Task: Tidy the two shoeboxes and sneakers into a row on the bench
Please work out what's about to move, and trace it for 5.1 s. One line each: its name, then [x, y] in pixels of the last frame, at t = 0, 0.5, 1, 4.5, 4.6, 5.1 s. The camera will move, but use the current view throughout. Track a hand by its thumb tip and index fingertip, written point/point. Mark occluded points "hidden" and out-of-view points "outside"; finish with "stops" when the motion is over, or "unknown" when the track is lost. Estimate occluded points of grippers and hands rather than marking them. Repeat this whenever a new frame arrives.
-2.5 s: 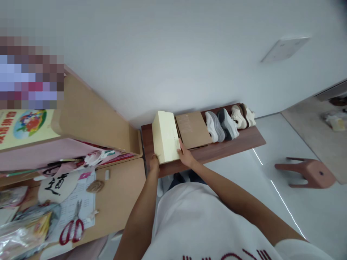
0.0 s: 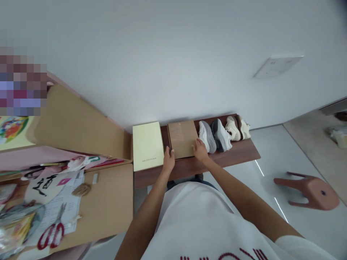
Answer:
left hand: [173, 150]/[169, 146] [172, 147]/[171, 145] [170, 146]/[169, 143] [184, 151]/[175, 145] [193, 149]/[186, 142] [206, 151]/[202, 147]
right hand: [193, 146]/[193, 140] [195, 145]/[197, 138] [192, 143]/[195, 138] [196, 144]/[194, 142] [203, 143]/[201, 141] [227, 146]/[225, 146]

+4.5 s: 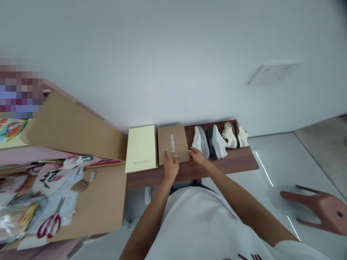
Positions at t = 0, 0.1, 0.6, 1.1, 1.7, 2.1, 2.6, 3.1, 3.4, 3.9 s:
white sneaker with grey sole: [201, 142] [201, 142] [200, 142] [199, 142] [193, 139] stops
white sneaker with grey sole: [217, 142] [217, 142] [216, 141] [213, 140] [210, 136] stops
small cream sneaker: [229, 135] [229, 135] [229, 135] [229, 135] [229, 135] [229, 135] [229, 134] [225, 132] stops
left hand: [175, 156]/[167, 150] [184, 155]/[178, 147] [200, 157]/[196, 152] [200, 156]/[197, 151] [201, 155]/[200, 151] [202, 154]/[200, 149] [230, 148]/[225, 140] [228, 144]/[227, 140] [231, 141]/[229, 139] [232, 143]/[229, 140]
right hand: [188, 150]/[187, 148] [196, 148]/[194, 147] [222, 153]/[221, 153] [219, 152]/[218, 149] [212, 150]/[211, 149] [211, 151]/[210, 149] [243, 146]/[244, 139] [243, 144]/[241, 140] [242, 141]/[240, 138] [240, 142]/[236, 139]

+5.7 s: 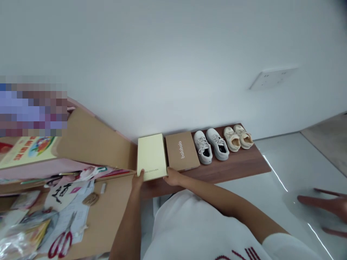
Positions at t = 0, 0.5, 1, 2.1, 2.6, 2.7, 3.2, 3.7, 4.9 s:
left hand: [144, 169]/[142, 171] [139, 167]/[146, 167] [141, 168]/[134, 169] [167, 178]/[162, 169] [174, 166]/[170, 159] [177, 171]/[173, 161] [189, 182]/[183, 166] [149, 168]/[137, 167] [213, 158]/[208, 156]
right hand: [163, 179]/[164, 171] [159, 177]/[165, 167] [154, 180]/[158, 170] [175, 165]/[173, 161] [194, 163]/[194, 163] [192, 164]/[191, 165] [193, 157]/[191, 156] [188, 159]/[192, 151] [222, 151]/[223, 153]

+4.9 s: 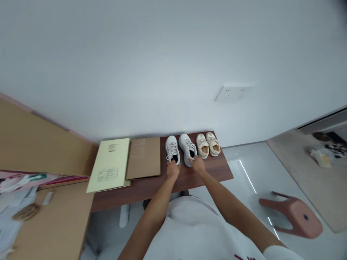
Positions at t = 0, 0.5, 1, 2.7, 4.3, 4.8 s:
right hand: [189, 159]/[191, 161] [197, 159]/[198, 162] [213, 155]/[212, 152] [220, 165]/[223, 158] [146, 180]/[144, 168] [122, 179]/[126, 170]

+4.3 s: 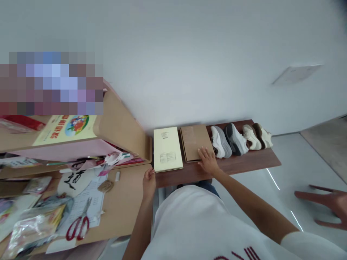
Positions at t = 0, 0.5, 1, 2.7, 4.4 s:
left hand: [153, 172]/[152, 168] [152, 157]/[155, 157] [155, 157]/[161, 156] [154, 158]/[157, 160] [164, 158]/[161, 153]
right hand: [200, 161]/[197, 151] [179, 160]/[179, 153] [179, 160]/[177, 157] [163, 162]/[172, 152] [173, 157]/[179, 146]

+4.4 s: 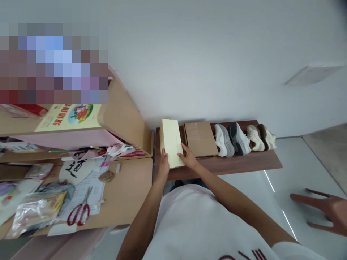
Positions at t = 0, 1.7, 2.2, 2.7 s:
left hand: [166, 153]/[164, 148] [160, 157]/[157, 155] unknown

